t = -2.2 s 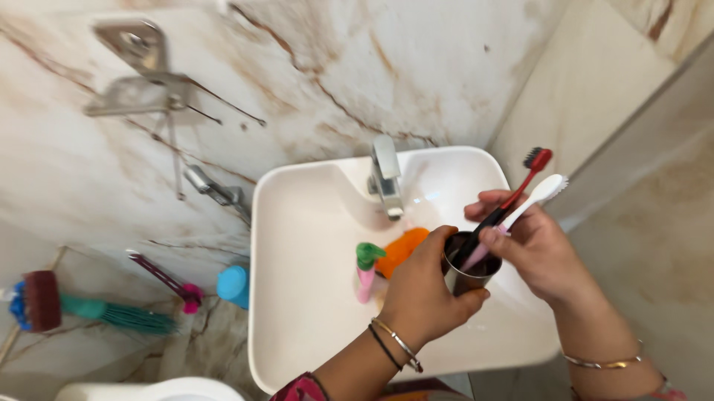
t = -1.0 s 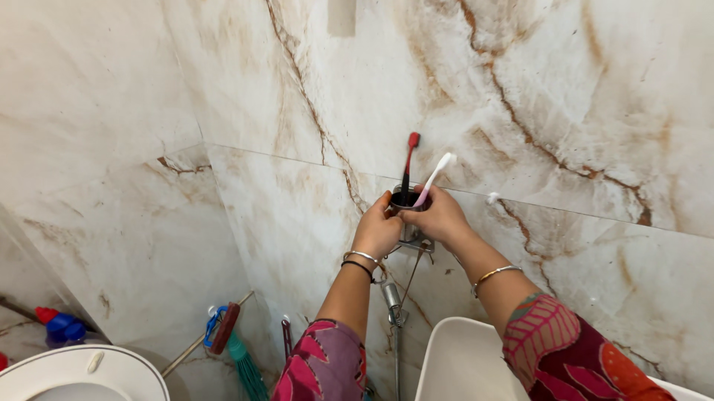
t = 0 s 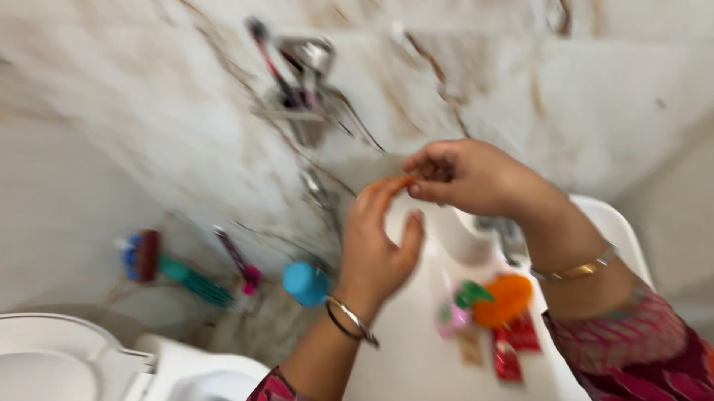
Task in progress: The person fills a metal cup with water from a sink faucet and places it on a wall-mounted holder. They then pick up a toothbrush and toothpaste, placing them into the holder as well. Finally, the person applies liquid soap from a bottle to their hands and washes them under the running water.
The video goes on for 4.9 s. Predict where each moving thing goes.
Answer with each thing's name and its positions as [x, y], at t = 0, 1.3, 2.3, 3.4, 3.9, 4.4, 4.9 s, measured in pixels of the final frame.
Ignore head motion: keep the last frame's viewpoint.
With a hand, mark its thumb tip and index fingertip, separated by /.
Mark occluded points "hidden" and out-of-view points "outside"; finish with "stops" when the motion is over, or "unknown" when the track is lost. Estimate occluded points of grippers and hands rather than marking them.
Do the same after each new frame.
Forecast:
large red toothpaste tube: [522, 331] [638, 362] [615, 335] [640, 374] [634, 339] [450, 120] [291, 20]
small red toothpaste tube: [505, 359] [579, 389] hidden [654, 324] [607, 307] [480, 128] [318, 41]
left hand: [412, 216]/[402, 180] [595, 376]/[594, 382] [639, 347]/[631, 339] [627, 377]/[592, 336] [623, 284]/[573, 247] [473, 159]/[396, 92] [272, 42]/[303, 38]
right hand: [417, 193]/[409, 175] [651, 368]/[679, 346] [617, 370]/[616, 329] [653, 324]/[650, 305] [596, 323]/[596, 283] [454, 166]/[454, 109] [317, 73]/[331, 22]

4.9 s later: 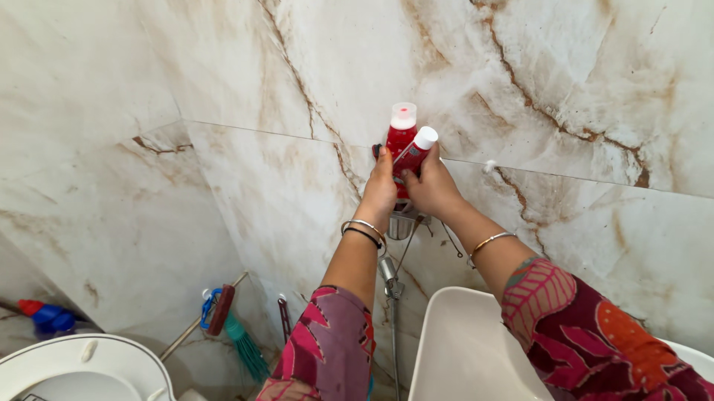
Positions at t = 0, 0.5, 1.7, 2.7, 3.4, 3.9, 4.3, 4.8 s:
large red toothpaste tube: [399, 139] [406, 161] [438, 178] stops
small red toothpaste tube: [414, 154] [412, 183] [413, 192] stops
chrome faucet lever: [626, 349] [626, 349] [626, 349] [626, 349] [611, 336] [594, 334] [602, 342] [602, 342]
left hand: [383, 149]/[403, 150] [384, 161]/[402, 161] outside outside/[526, 382] [587, 395]/[627, 358] outside/[630, 363] [579, 371]/[587, 345] outside
right hand: [406, 174]/[425, 143] [408, 193]/[425, 140] outside outside outside outside outside outside

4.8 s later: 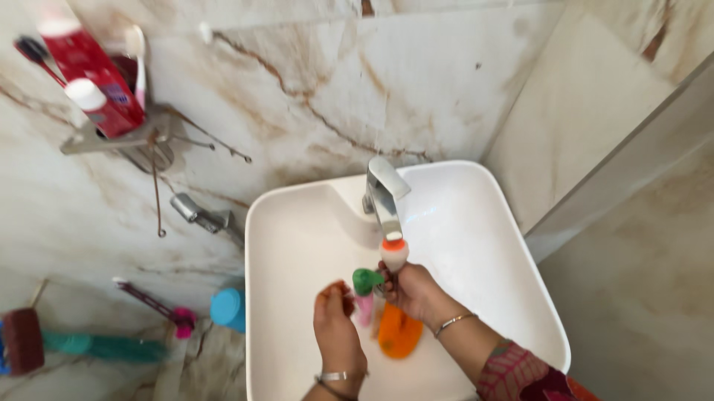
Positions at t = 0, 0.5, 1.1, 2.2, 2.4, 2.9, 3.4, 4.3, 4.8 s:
pink soap bottle with green pump: [365, 299] [365, 299] [365, 299] [365, 299] [365, 299] [365, 299] [365, 299] [365, 299] [327, 336]
left hand: [338, 286]/[348, 282] [404, 266]/[415, 272] [381, 254]/[397, 250] [370, 267]/[390, 255] [404, 250]/[419, 237] [418, 244]/[432, 246] [364, 255]/[382, 246] [361, 115]/[364, 106] [323, 258]/[332, 269]
right hand: [391, 263]/[382, 264] [407, 260]/[401, 256] [382, 253]/[379, 260] [402, 256]/[387, 259] [426, 236]/[413, 241] [439, 244]/[426, 249] [397, 252]/[386, 249] [359, 120]/[344, 118] [337, 310]/[330, 292]

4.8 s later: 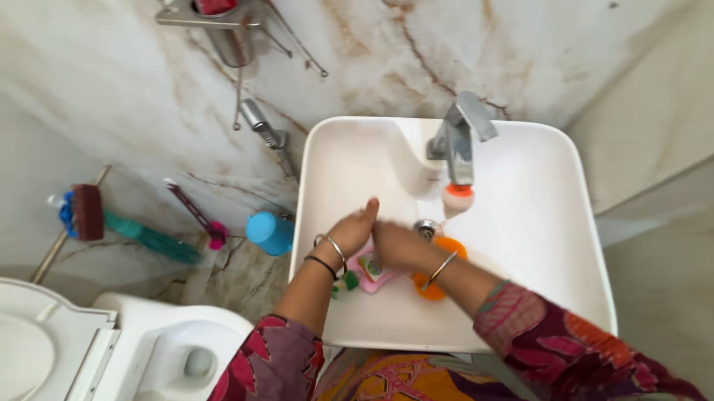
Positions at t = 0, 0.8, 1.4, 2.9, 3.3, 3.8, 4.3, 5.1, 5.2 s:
pink soap bottle with green pump: [369, 270] [443, 34] [433, 104] [438, 111] stops
left hand: [375, 197]/[376, 212] [427, 86]/[418, 41] [419, 133]/[412, 110] [406, 214]/[426, 211] [405, 218]/[427, 212] [548, 261]/[547, 261] [417, 214]/[437, 209] [386, 198]/[396, 192] [377, 193]/[381, 183]
right hand: [376, 251]/[372, 233] [439, 50]/[439, 7] [439, 118]/[430, 93] [442, 216]/[434, 218] [444, 218]/[430, 214] [520, 216]/[521, 221] [461, 207]/[442, 206] [418, 201]/[407, 195] [408, 191]/[396, 184]

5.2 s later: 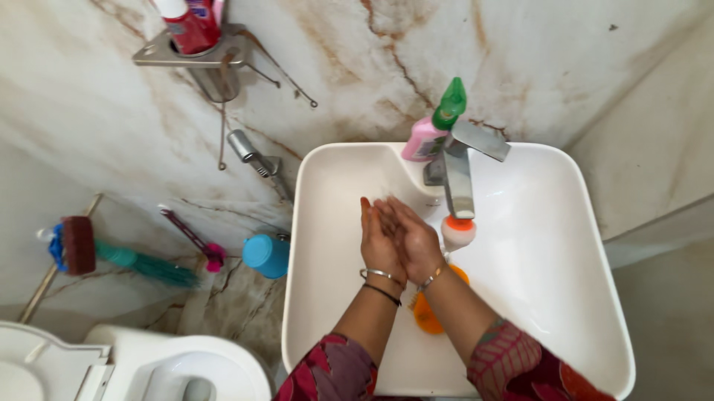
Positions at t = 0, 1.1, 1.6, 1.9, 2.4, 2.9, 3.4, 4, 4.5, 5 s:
left hand: [371, 214]/[376, 203] [357, 240]/[372, 226] [396, 241]/[419, 240] [413, 232]/[435, 226] [348, 261]/[364, 254] [369, 251]/[377, 255] [405, 226]/[428, 223] [432, 233]/[453, 224] [461, 243]/[471, 248] [409, 238]/[431, 235]
right hand: [405, 211]/[392, 204] [390, 224]/[376, 228] [435, 242]/[420, 246] [454, 232]/[446, 234] [370, 257]/[359, 261] [393, 280]/[382, 277] [449, 230]/[437, 226] [458, 220]/[444, 219] [474, 252]/[468, 250] [445, 242]/[435, 239]

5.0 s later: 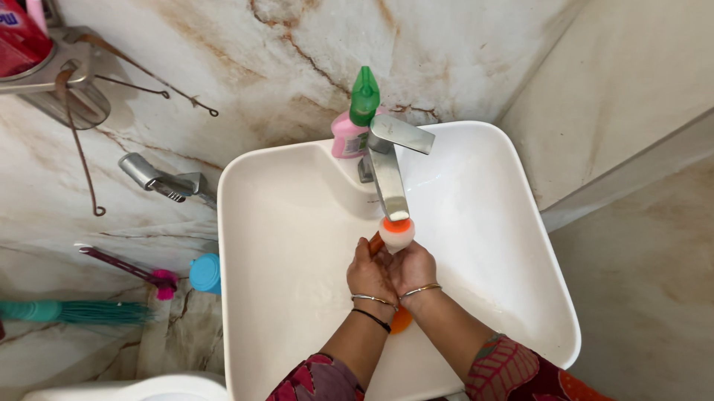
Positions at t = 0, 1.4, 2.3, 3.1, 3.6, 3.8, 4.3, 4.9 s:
left hand: [360, 242]/[383, 235] [416, 244]/[437, 227] [353, 246]/[383, 237] [500, 332]/[497, 331] [395, 236]/[411, 239] [349, 230]/[379, 222] [356, 235]/[379, 225] [476, 279]/[483, 292]
right hand: [400, 239]/[389, 238] [437, 210]/[428, 211] [399, 239]/[384, 241] [504, 372]/[486, 342] [404, 247]/[403, 241] [391, 230]/[381, 230] [393, 228]/[381, 228] [502, 326]/[499, 312]

